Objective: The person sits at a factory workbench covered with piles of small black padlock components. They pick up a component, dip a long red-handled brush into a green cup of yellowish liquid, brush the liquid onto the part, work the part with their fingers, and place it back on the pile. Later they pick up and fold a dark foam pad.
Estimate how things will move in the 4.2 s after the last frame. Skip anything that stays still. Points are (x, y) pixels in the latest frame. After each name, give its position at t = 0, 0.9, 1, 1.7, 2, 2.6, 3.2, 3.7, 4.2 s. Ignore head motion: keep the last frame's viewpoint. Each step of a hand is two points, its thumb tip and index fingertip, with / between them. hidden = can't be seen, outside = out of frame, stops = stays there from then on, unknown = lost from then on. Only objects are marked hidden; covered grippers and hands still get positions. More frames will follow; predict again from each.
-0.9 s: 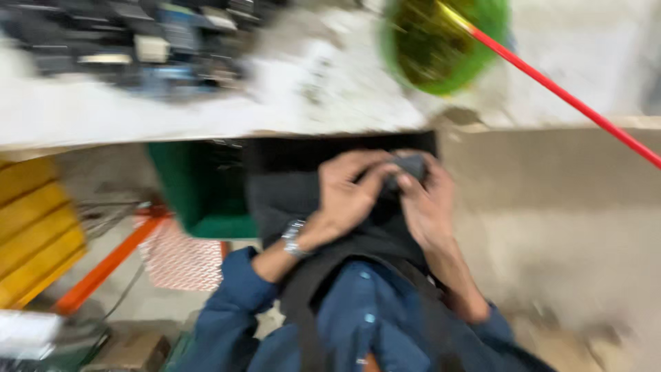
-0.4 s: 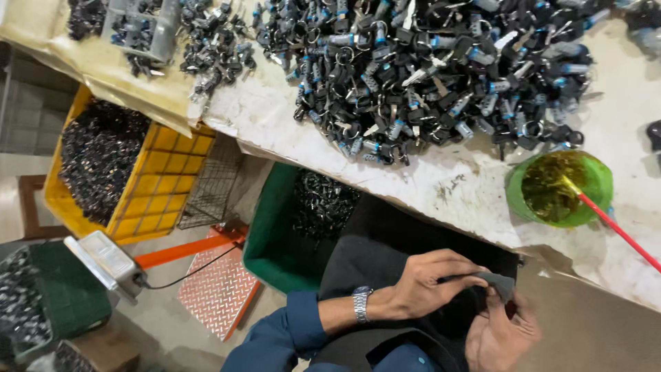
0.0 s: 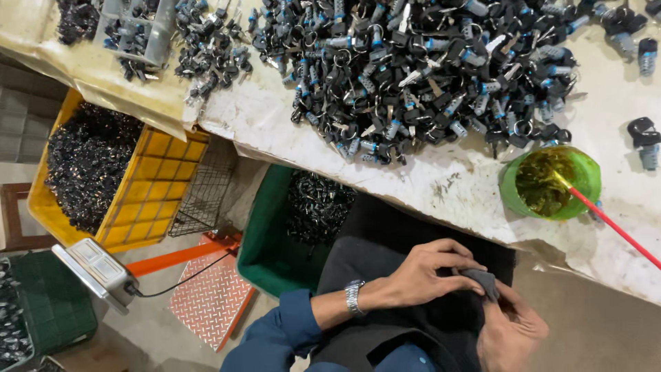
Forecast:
dark gray foam pad: (481, 282) (464, 273) (464, 271) (461, 271) (464, 258) (457, 259) (459, 276) (456, 280) (453, 282)
left hand: (473, 289)/(480, 267) (455, 276)/(457, 268) (456, 275)/(460, 265) (456, 269)/(458, 261) (454, 262)/(453, 250) (452, 266)/(453, 252) (451, 283)/(451, 268) stops
right hand: (488, 291)/(494, 283) (475, 282)/(479, 274) (479, 281)/(484, 273) (474, 273)/(474, 268) (473, 267)/(482, 257) (465, 264)/(479, 254) (469, 287)/(482, 281) (465, 293)/(478, 288) (459, 290)/(470, 279)

